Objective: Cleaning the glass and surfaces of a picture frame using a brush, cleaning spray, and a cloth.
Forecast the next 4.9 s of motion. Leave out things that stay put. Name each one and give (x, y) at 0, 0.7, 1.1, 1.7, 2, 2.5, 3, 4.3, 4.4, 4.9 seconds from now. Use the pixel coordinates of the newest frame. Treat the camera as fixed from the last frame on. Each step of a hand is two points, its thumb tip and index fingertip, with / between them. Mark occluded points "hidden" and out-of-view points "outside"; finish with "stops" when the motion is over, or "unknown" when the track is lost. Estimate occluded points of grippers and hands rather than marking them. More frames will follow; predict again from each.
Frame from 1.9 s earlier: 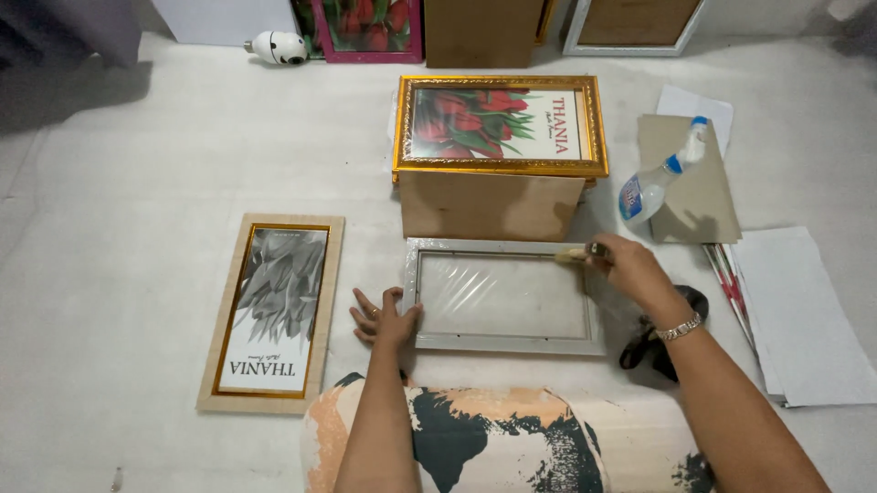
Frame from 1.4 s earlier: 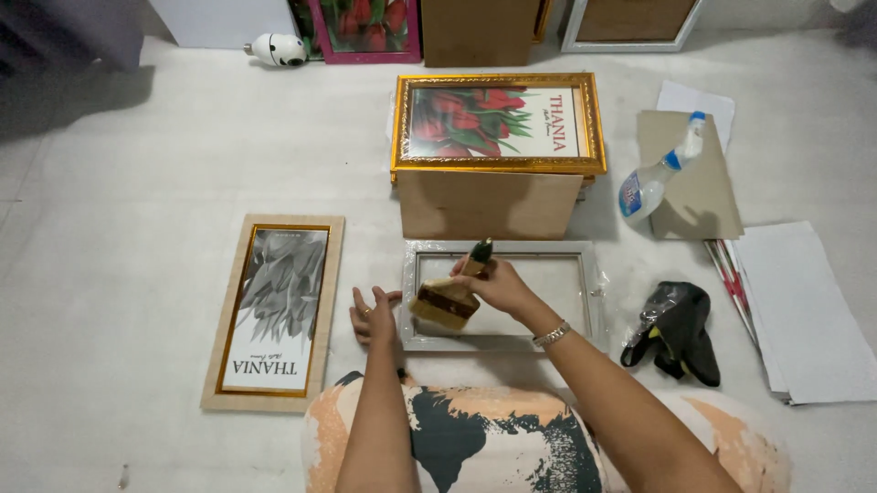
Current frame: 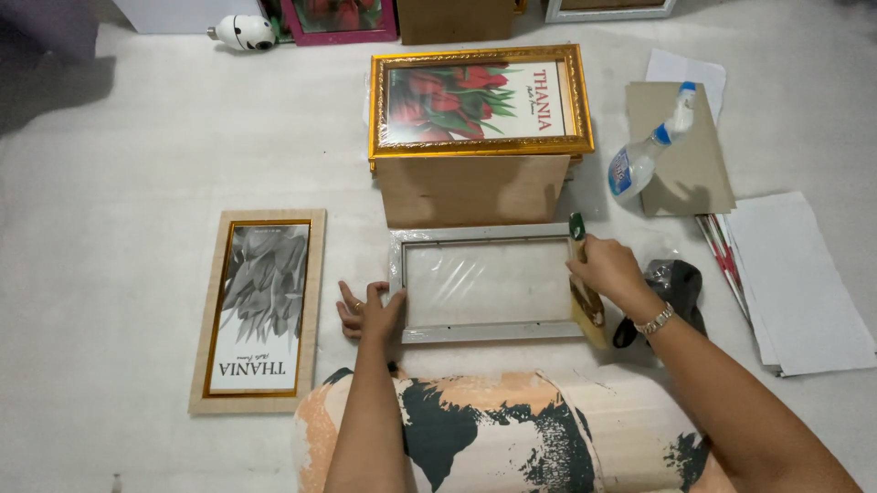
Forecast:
wide wooden paintbrush with green handle tip: (585, 290) (528, 242) (425, 280) (447, 242) (564, 244) (423, 273) (558, 257) (450, 312) (484, 309) (545, 307)
left hand: (405, 288)/(387, 287) (393, 283)/(384, 287) (377, 278)/(379, 283) (379, 277)/(378, 282) (381, 278)/(379, 285) (373, 277)/(381, 286) (378, 276)/(377, 285) (365, 277)/(381, 285) (365, 277)/(382, 286) (373, 276)/(379, 284)
right hand: (572, 262)/(589, 252) (538, 227)/(545, 218) (429, 254)/(437, 251) (439, 237)/(455, 236) (562, 234)/(574, 242) (425, 270)/(439, 264) (549, 262)/(562, 247) (456, 306)/(465, 296) (495, 303)/(503, 291) (555, 295)/(561, 279)

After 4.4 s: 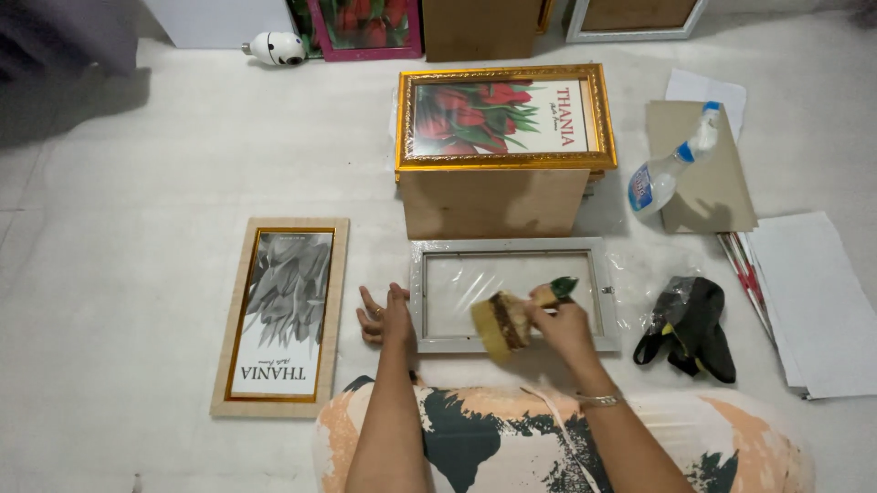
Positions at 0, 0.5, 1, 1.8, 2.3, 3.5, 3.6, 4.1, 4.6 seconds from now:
wide wooden paintbrush with green handle tip: (513, 316) (576, 316) (587, 247) (502, 318) (503, 279) (446, 319) (444, 322) (435, 301) (431, 275)
left hand: (393, 282)/(408, 291) (401, 281)/(404, 290) (415, 279)/(408, 293) (415, 279)/(408, 294) (408, 282)/(404, 297) (397, 283)/(392, 290) stops
right hand: (524, 310)/(532, 299) (588, 304)/(592, 288) (583, 249)/(600, 246) (505, 297)/(509, 299) (504, 273)/(509, 263) (442, 303)/(443, 292) (440, 304)/(439, 294) (431, 286)/(437, 274) (418, 270)/(429, 255)

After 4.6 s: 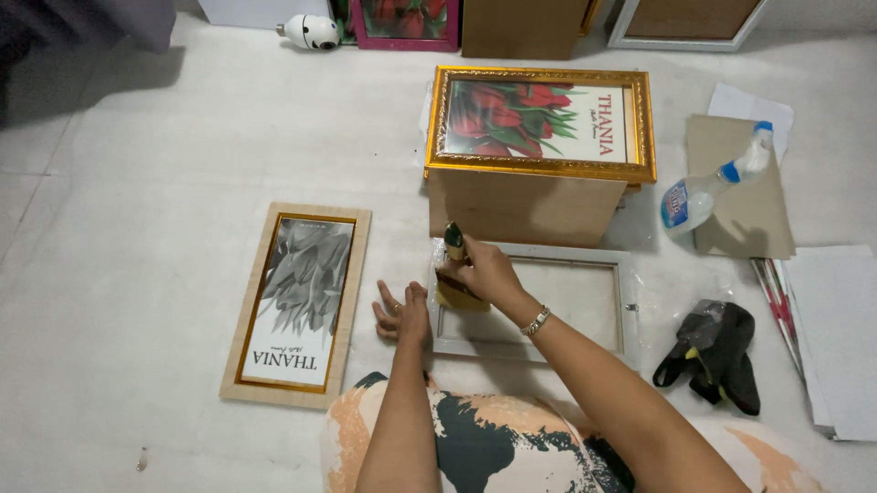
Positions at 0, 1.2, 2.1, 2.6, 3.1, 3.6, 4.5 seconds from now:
wide wooden paintbrush with green handle tip: (456, 275) (509, 253) (561, 318) (583, 316) (601, 284) (617, 234) (536, 268)
right hand: (445, 269)/(456, 255) (516, 252)/(521, 233) (564, 299)/(557, 287) (586, 296)/(585, 298) (605, 277)/(613, 263) (627, 237)/(626, 227) (557, 262)/(564, 252)

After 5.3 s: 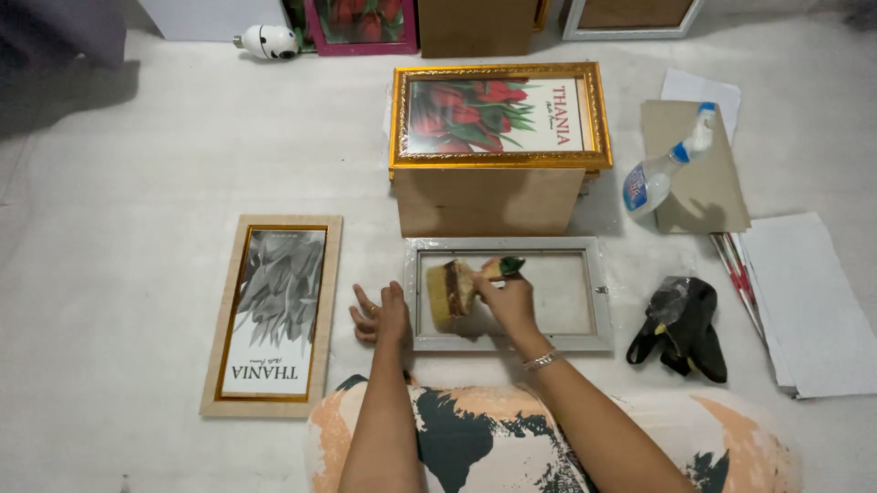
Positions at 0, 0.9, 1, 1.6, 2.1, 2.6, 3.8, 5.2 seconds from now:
wide wooden paintbrush with green handle tip: (465, 285) (454, 307) (481, 304) (562, 306) (566, 314) (539, 295) (468, 316) (442, 306)
right hand: (478, 281)/(489, 272) (463, 303)/(474, 294) (494, 302)/(501, 289) (578, 299)/(584, 282) (579, 300)/(584, 287) (558, 286)/(559, 264) (474, 305)/(476, 298) (438, 283)/(445, 270)

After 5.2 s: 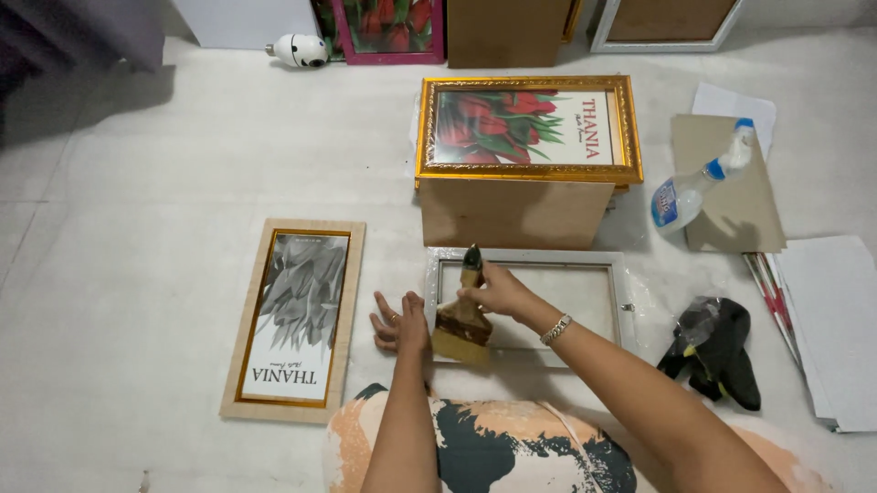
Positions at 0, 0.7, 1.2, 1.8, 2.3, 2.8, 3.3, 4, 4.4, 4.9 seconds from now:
wide wooden paintbrush with green handle tip: (465, 316) (466, 301) (477, 258) (573, 261) (489, 300) (591, 287) (509, 313) (463, 326) (569, 328) (608, 331)
right hand: (461, 293)/(468, 280) (472, 271)/(482, 264) (475, 241)/(492, 259) (568, 254)/(589, 255) (501, 297)/(514, 285) (588, 301)/(590, 285) (521, 311)/(523, 300) (467, 321)/(473, 313) (582, 319)/(581, 310) (622, 326)/(625, 310)

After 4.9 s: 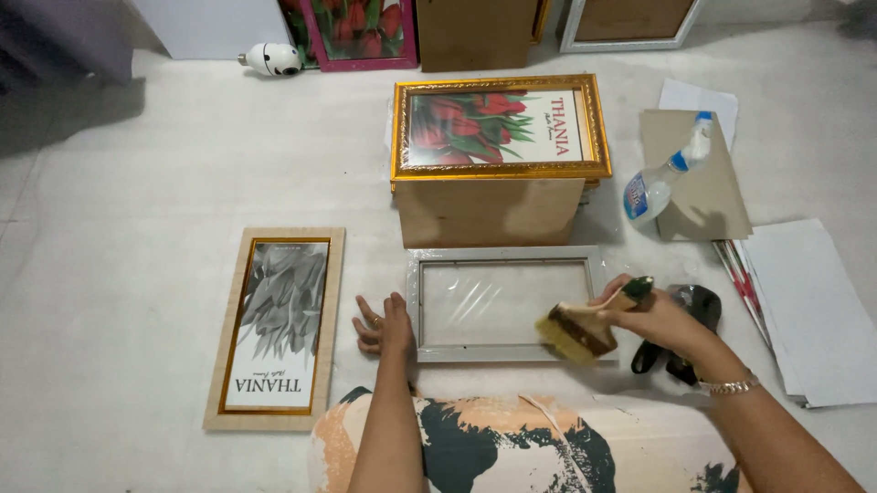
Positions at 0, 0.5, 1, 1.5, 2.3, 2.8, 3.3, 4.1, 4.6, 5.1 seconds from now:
wide wooden paintbrush with green handle tip: (586, 322) (559, 276) (521, 251) (489, 237) (443, 315) (445, 272) (428, 255) (508, 267) (544, 291) (449, 314)
right hand: (599, 317)/(602, 301) (565, 278)/(567, 261) (529, 261)/(530, 245) (500, 250)/(495, 238) (437, 298)/(442, 285) (449, 244)/(456, 249) (424, 248)/(435, 243) (514, 259)/(529, 258) (560, 282)/(574, 281) (456, 311)/(469, 302)

